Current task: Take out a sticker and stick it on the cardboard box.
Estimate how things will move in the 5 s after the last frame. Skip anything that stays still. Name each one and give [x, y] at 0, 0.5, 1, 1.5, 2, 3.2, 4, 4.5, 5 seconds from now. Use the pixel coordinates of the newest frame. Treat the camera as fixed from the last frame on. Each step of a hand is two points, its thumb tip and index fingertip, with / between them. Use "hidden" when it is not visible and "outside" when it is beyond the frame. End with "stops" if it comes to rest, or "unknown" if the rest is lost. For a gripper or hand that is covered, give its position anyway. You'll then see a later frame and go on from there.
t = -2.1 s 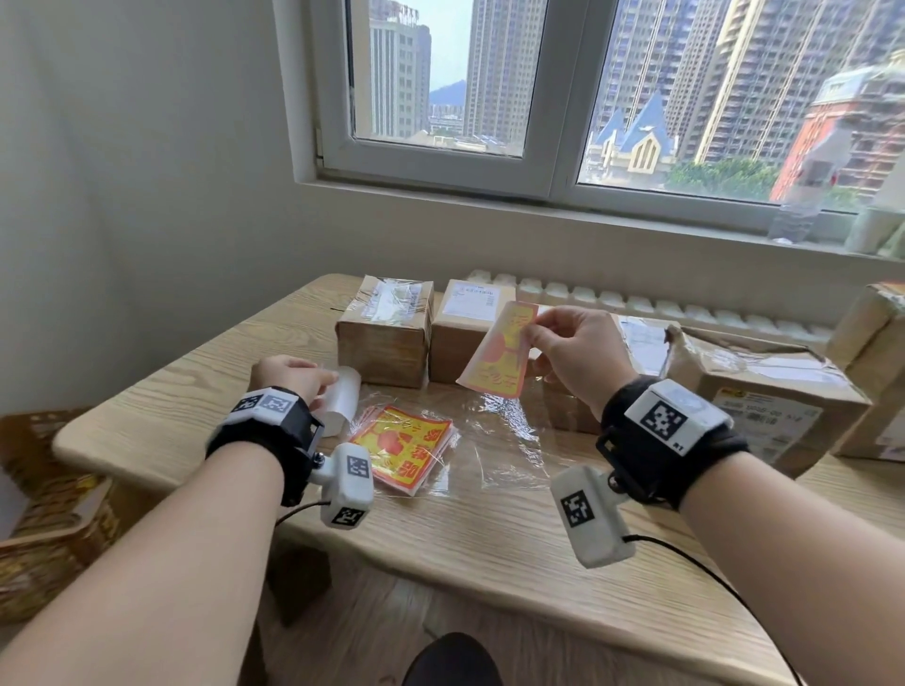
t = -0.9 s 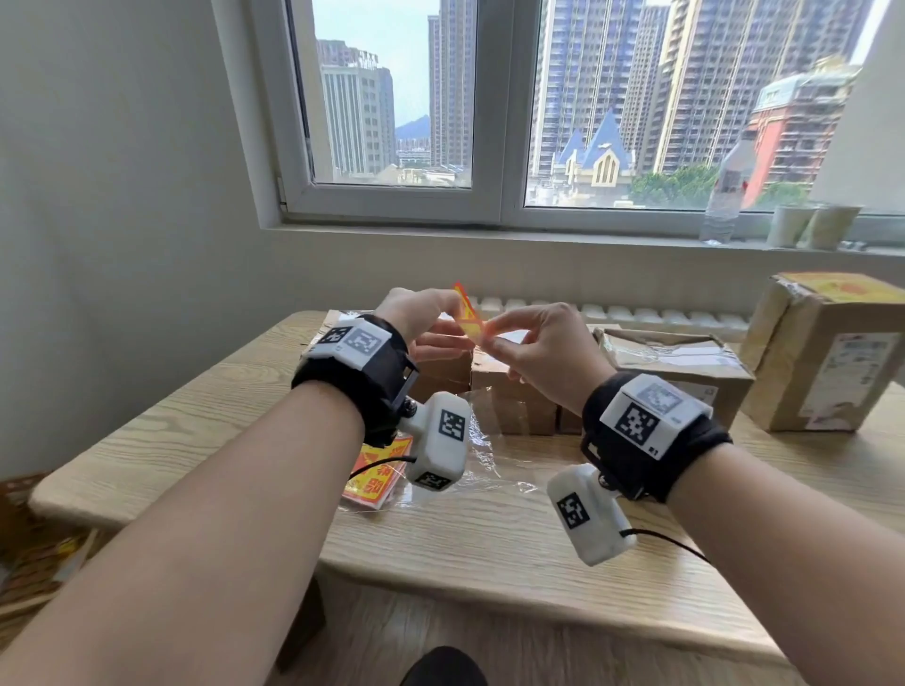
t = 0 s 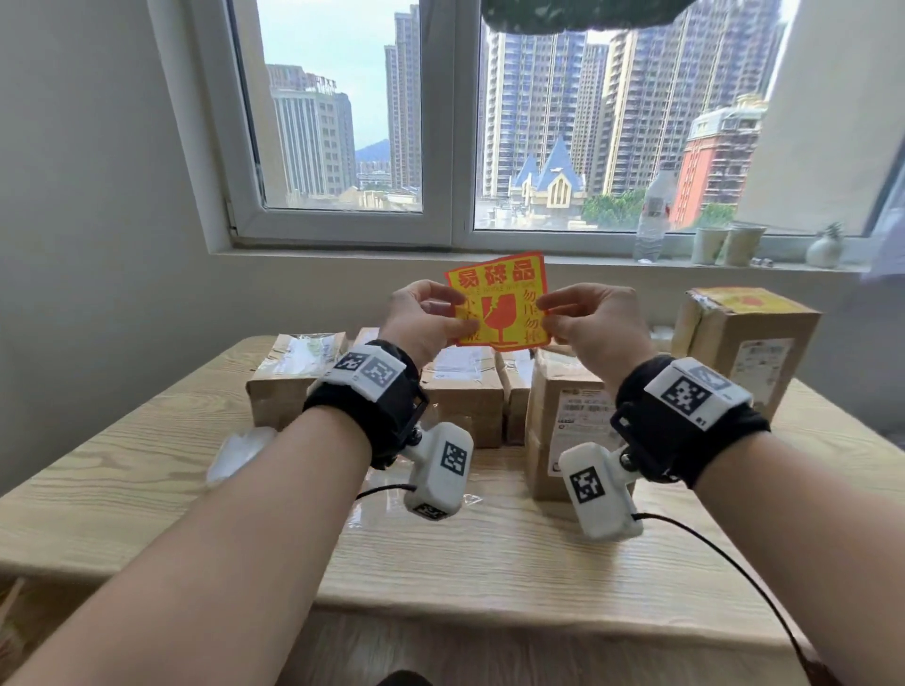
yellow and red fragile sticker: [498, 301] [594, 306] [592, 340] [598, 347] [593, 351] [588, 355] [591, 361] [588, 360] [670, 296]
cardboard box with white shipping label: [573, 421] [573, 421] [573, 421] [573, 421] [573, 421] [573, 421] [573, 421] [601, 426] [686, 366]
left hand: [479, 328]/[466, 304] [553, 313]/[550, 305] [558, 336]/[553, 333] [574, 343]/[564, 342] [575, 356]/[560, 348] [573, 358]/[555, 341] [592, 360]/[587, 337] [592, 396]/[535, 338] [649, 349]/[609, 290]
right hand: [541, 319]/[535, 307] [640, 317]/[632, 307] [637, 343]/[630, 343] [636, 346]/[632, 346] [631, 348]/[625, 348] [612, 362]/[624, 355] [603, 359]/[594, 341] [614, 357]/[633, 333] [748, 291]/[736, 290]

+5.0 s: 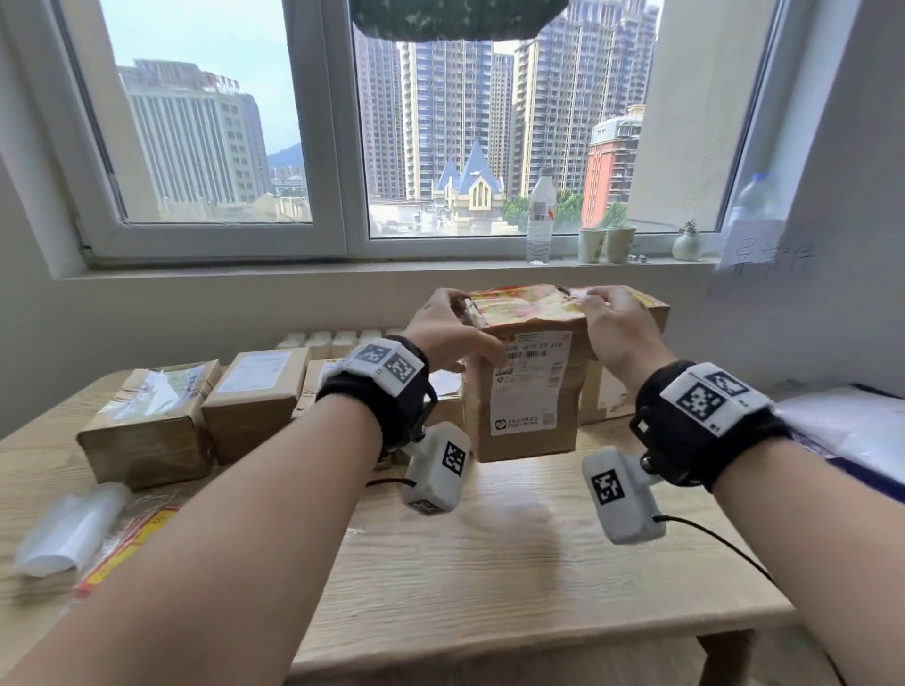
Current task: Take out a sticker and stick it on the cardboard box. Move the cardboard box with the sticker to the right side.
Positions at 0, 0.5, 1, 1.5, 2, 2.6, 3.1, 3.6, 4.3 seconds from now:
yellow and red fragile sticker: [523, 303] [548, 272] [529, 315] [539, 323] stops
cardboard box with white shipping label: [526, 375] [557, 331] [536, 355] stops
taped cardboard box with blue-marked label: [447, 396] [447, 396] [447, 396] [447, 396] [436, 374] [437, 397] [457, 441] [445, 418] [461, 430]
left hand: [504, 357]/[471, 300] [540, 303]/[506, 261] [518, 353]/[486, 302] [500, 363]/[475, 314] [432, 386]/[410, 357] [431, 407]/[416, 383] [450, 422]/[427, 430] [435, 427]/[427, 410] [444, 457]/[418, 381]
right hand: [587, 295]/[582, 293] [608, 257]/[603, 259] [572, 315]/[577, 307] [580, 317]/[572, 307] [478, 379]/[467, 373] [470, 395]/[482, 401] [482, 417]/[500, 428] [488, 433]/[498, 382] [495, 444]/[504, 394]

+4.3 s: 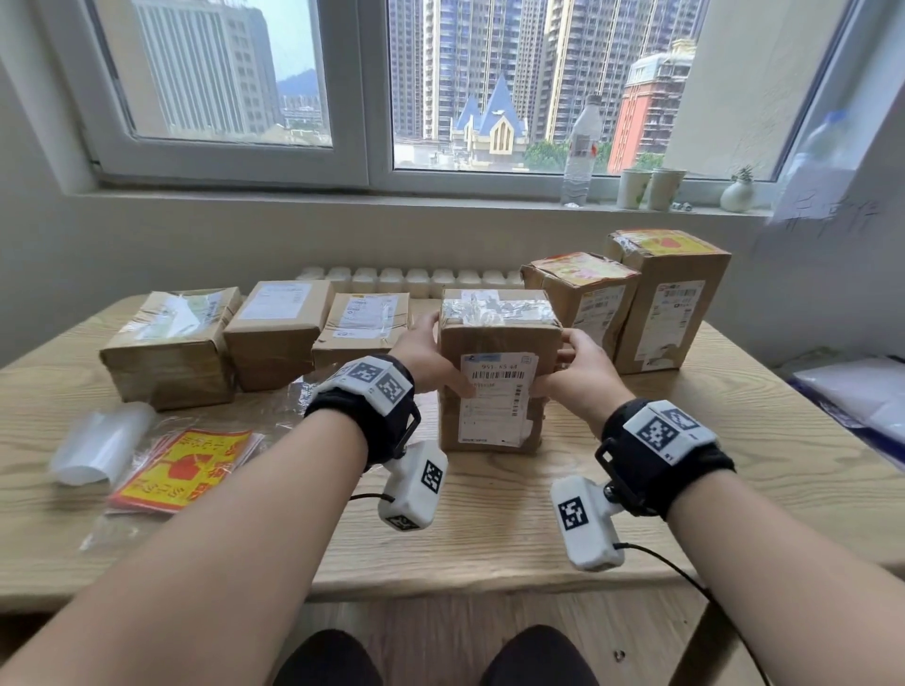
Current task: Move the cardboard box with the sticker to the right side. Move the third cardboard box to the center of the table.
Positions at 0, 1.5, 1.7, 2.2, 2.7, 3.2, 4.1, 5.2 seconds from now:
yellow and red fragile sticker: hidden hidden hidden [218, 463] [226, 469] [253, 447] [306, 423] [389, 348]
taped cardboard box with blue-marked label: [496, 372] [519, 354] stops
clear plastic bag of stickers: [187, 468] [187, 468] [187, 468] [205, 463] [198, 478] [198, 480] [232, 470] [310, 459]
left hand: [476, 398]/[449, 319] [239, 369]/[259, 351] [202, 407]/[225, 387] [190, 470]/[199, 425] [201, 469]/[205, 430] [180, 470]/[193, 429] [190, 468]/[213, 434] [344, 396]/[343, 391]
right hand: [530, 388]/[541, 338] [381, 355]/[365, 353] [373, 409]/[341, 415] [285, 446]/[266, 431] [250, 447]/[256, 441] [290, 404]/[278, 418] [346, 405]/[332, 408] [422, 300]/[414, 296]

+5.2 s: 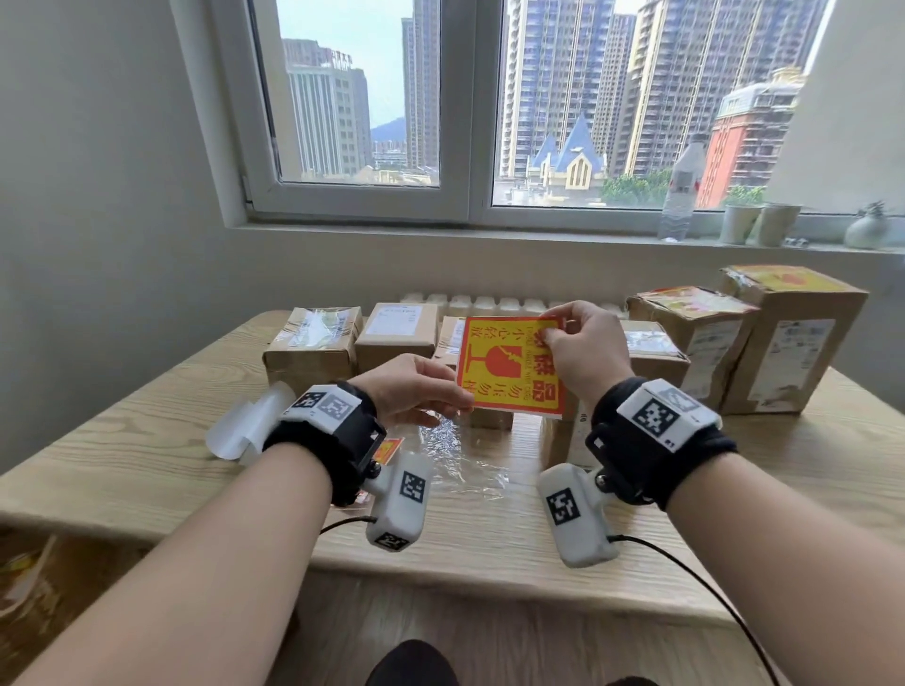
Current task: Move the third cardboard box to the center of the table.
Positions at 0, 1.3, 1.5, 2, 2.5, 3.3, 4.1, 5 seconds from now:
yellow and red fragile sticker: [511, 365] [497, 320] [492, 340] [466, 395] [496, 403] [461, 354] [403, 366] [426, 349]
white sticker backing paper: hidden hidden hidden hidden [468, 374] [421, 358] [271, 406] [258, 417]
left hand: [472, 404]/[472, 399] [484, 383]/[485, 381] [473, 377]/[475, 376] [467, 365]/[468, 362] [462, 353]/[465, 352] [408, 356]/[395, 320] [275, 390]/[251, 363] [301, 356]/[292, 331]
right hand: [545, 323]/[539, 319] [511, 330]/[531, 321] [512, 335]/[541, 301] [465, 353]/[464, 358] [482, 348]/[466, 349] [468, 353]/[468, 353] [422, 333]/[423, 311] [453, 330]/[456, 298]

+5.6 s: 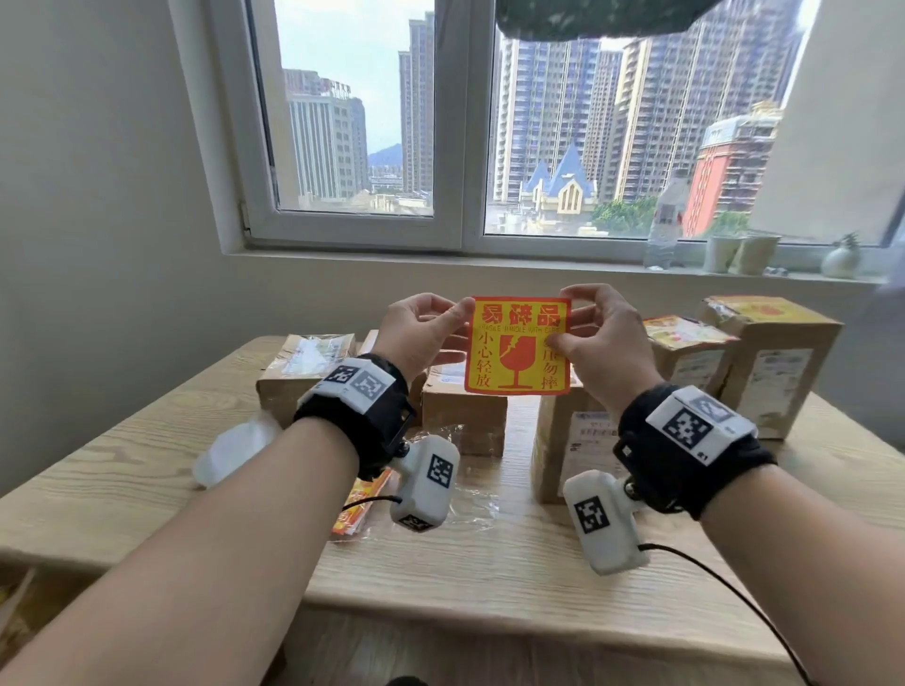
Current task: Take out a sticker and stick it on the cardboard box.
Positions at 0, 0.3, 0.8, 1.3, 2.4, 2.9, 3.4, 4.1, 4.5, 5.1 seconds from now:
yellow and red fragile sticker: [684, 332] [684, 332] [684, 332] [684, 332] [684, 332] [684, 332] [684, 332] [664, 330] [674, 324] [686, 328]
yellow and red fragile sticker: [518, 345] [578, 331] [619, 312] [620, 316] [605, 360] [603, 367] [601, 368] [596, 346] [593, 326] [591, 323]
cardboard box with white shipping label: [690, 362] [690, 362] [690, 362] [690, 362] [690, 362] [690, 362] [690, 362] [671, 383] [671, 373] [683, 372]
taped cardboard box with blue-marked label: [577, 438] [577, 438] [577, 438] [577, 438] [577, 438] [577, 438] [577, 438] [608, 393] [605, 357] [588, 349]
left hand: [476, 306]/[462, 317] [530, 328]/[515, 318] [582, 310]/[582, 298] [579, 315]/[588, 296] [576, 353]/[573, 343] [591, 359]/[572, 352] [533, 370]/[539, 337] [579, 409]/[541, 329] [571, 376]/[543, 314] [505, 347]/[505, 320]
right hand: [547, 329]/[560, 293] [608, 319]/[627, 285] [667, 310]/[662, 296] [668, 323]/[662, 309] [645, 356]/[638, 351] [628, 361]/[632, 357] [654, 354]/[655, 348] [683, 362]/[671, 330] [658, 343]/[649, 334] [627, 329]/[615, 325]

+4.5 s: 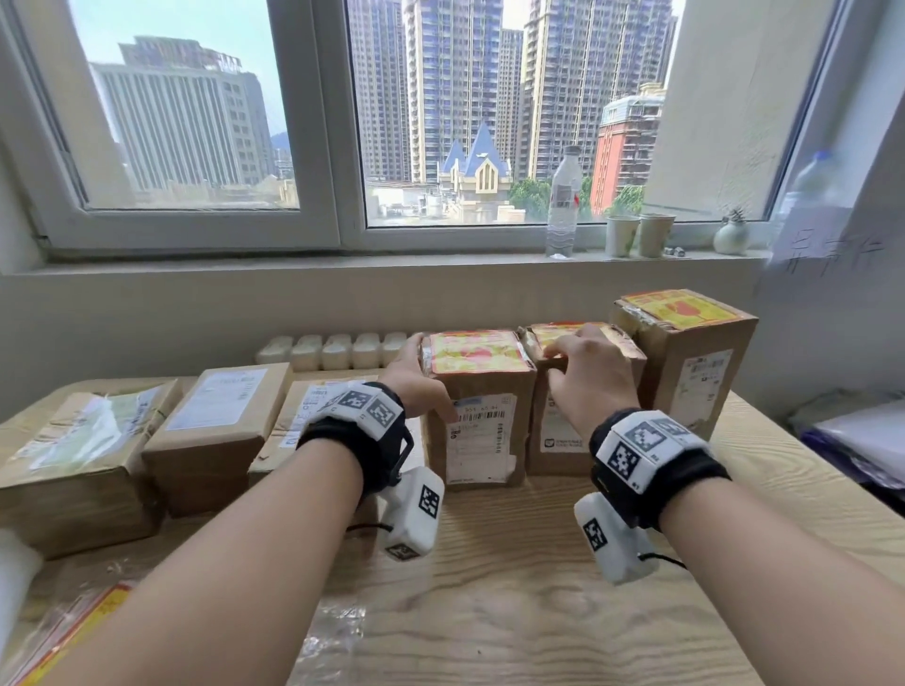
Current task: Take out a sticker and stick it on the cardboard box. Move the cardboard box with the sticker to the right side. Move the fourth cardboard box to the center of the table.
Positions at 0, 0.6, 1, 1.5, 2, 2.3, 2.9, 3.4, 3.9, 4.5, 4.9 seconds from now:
taped cardboard box with blue-marked label: [478, 414] [451, 401] stops
cardboard box with yellow-marked label: [304, 421] [304, 421] [304, 421] [315, 454] [310, 458] [308, 458] [364, 461] [466, 501] [470, 508] [494, 486] [494, 486]
left hand: [455, 418]/[421, 334] [367, 389]/[370, 348] [288, 421]/[298, 395] [299, 443]/[290, 411] [302, 470]/[281, 436] [298, 481]/[288, 440] [319, 494]/[303, 424] [411, 523]/[400, 477] [400, 544]/[397, 501] [161, 537]/[171, 526] [65, 634]/[89, 596]
right hand: [555, 365]/[544, 353] [513, 357]/[498, 352] [385, 434]/[395, 448] [355, 447]/[371, 467] [357, 475]/[381, 459] [367, 531]/[387, 470] [400, 500]/[435, 416] [503, 508]/[525, 452] [503, 500]/[532, 423] [310, 462]/[274, 470] [137, 676]/outside

